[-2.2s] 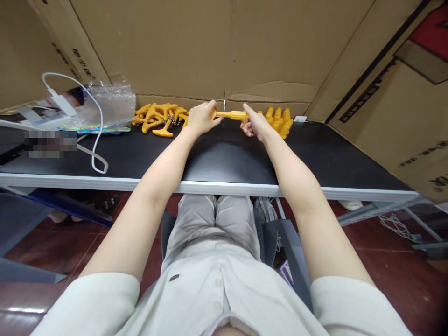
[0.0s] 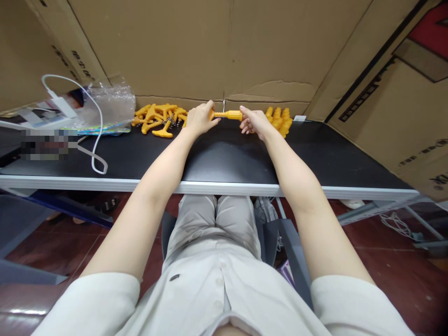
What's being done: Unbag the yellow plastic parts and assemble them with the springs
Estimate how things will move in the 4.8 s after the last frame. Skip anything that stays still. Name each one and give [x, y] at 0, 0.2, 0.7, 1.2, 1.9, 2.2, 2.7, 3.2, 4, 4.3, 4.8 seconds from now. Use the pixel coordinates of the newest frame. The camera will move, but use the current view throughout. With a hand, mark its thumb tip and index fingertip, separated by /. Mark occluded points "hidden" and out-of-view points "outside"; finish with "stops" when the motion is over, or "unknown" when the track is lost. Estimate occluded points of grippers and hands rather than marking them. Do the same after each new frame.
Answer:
yellow corkscrew with fitted sleeve: [228, 115] [228, 115] [228, 115] [229, 115] [229, 115] [229, 115] [230, 116] [229, 115] [222, 122] [224, 121] [229, 121]
left hand: [217, 121]/[216, 107] [217, 120]/[215, 109] [217, 120]/[215, 109] [217, 120]/[215, 110] [217, 120]/[216, 109] [217, 120]/[217, 109] [215, 121]/[218, 109] [215, 121]/[219, 108] [213, 122]/[215, 103] [209, 122]/[212, 112] [209, 123]/[211, 116]
right hand: [233, 98]/[238, 116] [234, 100]/[240, 117] [235, 101]/[240, 117] [239, 107]/[241, 118] [240, 105]/[241, 119] [241, 105]/[241, 117] [241, 108]/[240, 116] [242, 107]/[240, 115] [226, 132]/[221, 130] [235, 128]/[226, 126] [238, 129]/[230, 127]

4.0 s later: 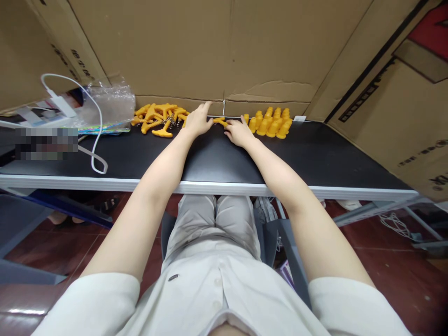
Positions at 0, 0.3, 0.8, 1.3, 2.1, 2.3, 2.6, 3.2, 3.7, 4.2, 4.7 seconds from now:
yellow corkscrew with fitted sleeve: [222, 122] [224, 121] [229, 121] [237, 118] [240, 119] [240, 119] [240, 119] [240, 119] [240, 119] [240, 119] hidden
yellow plastic corkscrew sleeve: [253, 124] [253, 124] [253, 124] [253, 124] hidden hidden hidden [232, 120] [230, 125] [230, 126] [236, 120]
left hand: [213, 121]/[215, 102] [209, 122]/[211, 112] [209, 123]/[211, 116] [208, 124]/[210, 118] [203, 128]/[205, 126] [203, 128]/[206, 127] [203, 121]/[207, 119] [202, 115]/[205, 111] [203, 128]/[208, 128] [207, 135]/[204, 132] [209, 129]/[207, 125]
right hand: [226, 132]/[221, 130] [235, 128]/[226, 126] [238, 129]/[230, 127] [237, 123]/[232, 126] [251, 115]/[245, 118] [248, 115]/[246, 113] [251, 112]/[246, 113] [234, 117]/[230, 113] [230, 126]/[227, 117] [228, 132]/[230, 125] [239, 118]/[237, 115]

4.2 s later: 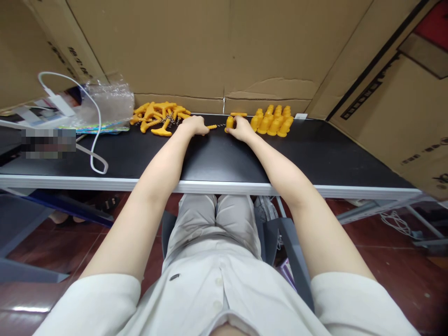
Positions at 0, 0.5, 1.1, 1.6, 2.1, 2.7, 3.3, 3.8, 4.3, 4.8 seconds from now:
yellow T-handle with metal spiral: [211, 127] [213, 122] [212, 118] [211, 115] stops
yellow plastic corkscrew sleeve: [230, 124] [237, 119] [231, 118] [231, 115] [232, 116] [235, 111] [236, 112] [234, 112] stops
left hand: [207, 134]/[204, 131] [209, 128]/[207, 124] [207, 125]/[209, 114] [208, 122]/[209, 113] [209, 123]/[210, 113] [211, 118]/[213, 109] stops
right hand: [228, 130]/[230, 124] [239, 116]/[237, 114] [230, 123]/[227, 115] [230, 116]/[238, 114] [229, 111]/[240, 113] [238, 94]/[238, 120] [239, 91]/[237, 117] [232, 98]/[238, 115] [235, 96]/[236, 118] [233, 112]/[237, 114]

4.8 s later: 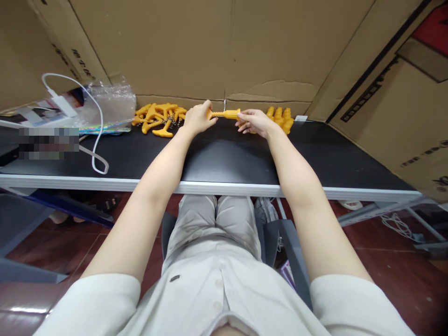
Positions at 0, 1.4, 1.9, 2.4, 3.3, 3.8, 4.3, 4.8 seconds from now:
yellow T-handle with metal spiral: [214, 114] [216, 115] [215, 115] [215, 114] [216, 115] [215, 115] [215, 113] [232, 109]
right hand: [233, 114]/[237, 116] [236, 95]/[237, 120] [235, 99]/[236, 119] [234, 108]/[237, 115] [232, 102]/[237, 116] [235, 104]/[238, 116] [238, 105]/[237, 111] [232, 119]/[230, 111]

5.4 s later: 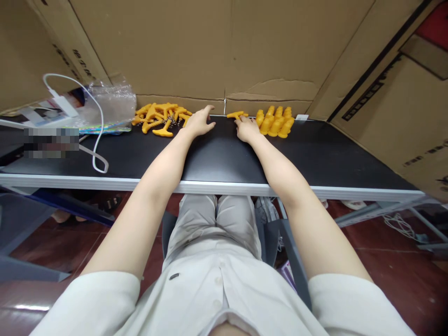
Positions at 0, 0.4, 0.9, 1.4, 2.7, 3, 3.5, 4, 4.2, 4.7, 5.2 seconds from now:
yellow T-handle with metal spiral: hidden hidden hidden [188, 120] [188, 120] [192, 121] [200, 122] [208, 127] stops
yellow plastic corkscrew sleeve: [265, 128] [265, 128] [265, 128] [265, 128] [246, 128] [237, 130] [236, 129] stops
left hand: [212, 126]/[214, 109] [212, 125]/[214, 111] [212, 124]/[215, 112] [212, 125]/[214, 113] [212, 125]/[214, 126] [200, 117]/[200, 115] [196, 127]/[197, 122] [203, 127]/[208, 124] [203, 130]/[208, 127] [202, 131]/[208, 127] [204, 134]/[208, 128]
right hand: [238, 129]/[234, 123] [240, 127]/[237, 122] [242, 124]/[238, 119] [238, 122]/[243, 116] [249, 122]/[247, 120] [238, 121]/[238, 120] [238, 122]/[237, 121] [237, 125]/[236, 119] [235, 130]/[234, 117] [233, 129]/[234, 123] [231, 128]/[232, 122]

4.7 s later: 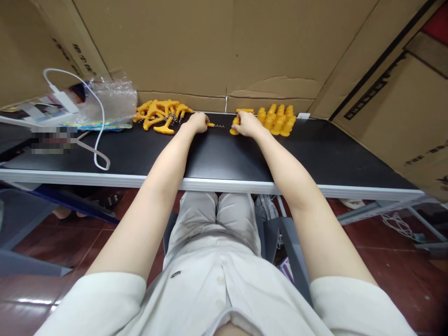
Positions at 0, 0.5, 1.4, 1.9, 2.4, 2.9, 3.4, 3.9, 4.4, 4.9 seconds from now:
yellow T-handle with metal spiral: [210, 124] [211, 126] [209, 123] [212, 124] [213, 124] [212, 122] [216, 119] [215, 118] stops
yellow plastic corkscrew sleeve: [235, 126] [234, 126] [234, 124] [236, 123] [238, 123] [236, 121] [235, 120] [234, 117] stops
left hand: [203, 129]/[209, 125] [205, 132]/[209, 126] [205, 125]/[206, 123] [208, 126]/[210, 123] [207, 125]/[210, 123] [209, 125]/[210, 122] [214, 126]/[215, 116] [211, 128]/[215, 115] [209, 125]/[212, 113] [211, 122]/[214, 111]
right hand: [234, 127]/[235, 121] [232, 126]/[233, 120] [239, 129]/[233, 123] [243, 127]/[237, 120] [245, 126]/[237, 120] [240, 127]/[236, 119] [237, 127]/[233, 118] [235, 124]/[231, 112] [234, 120]/[234, 112] [234, 96]/[235, 119]

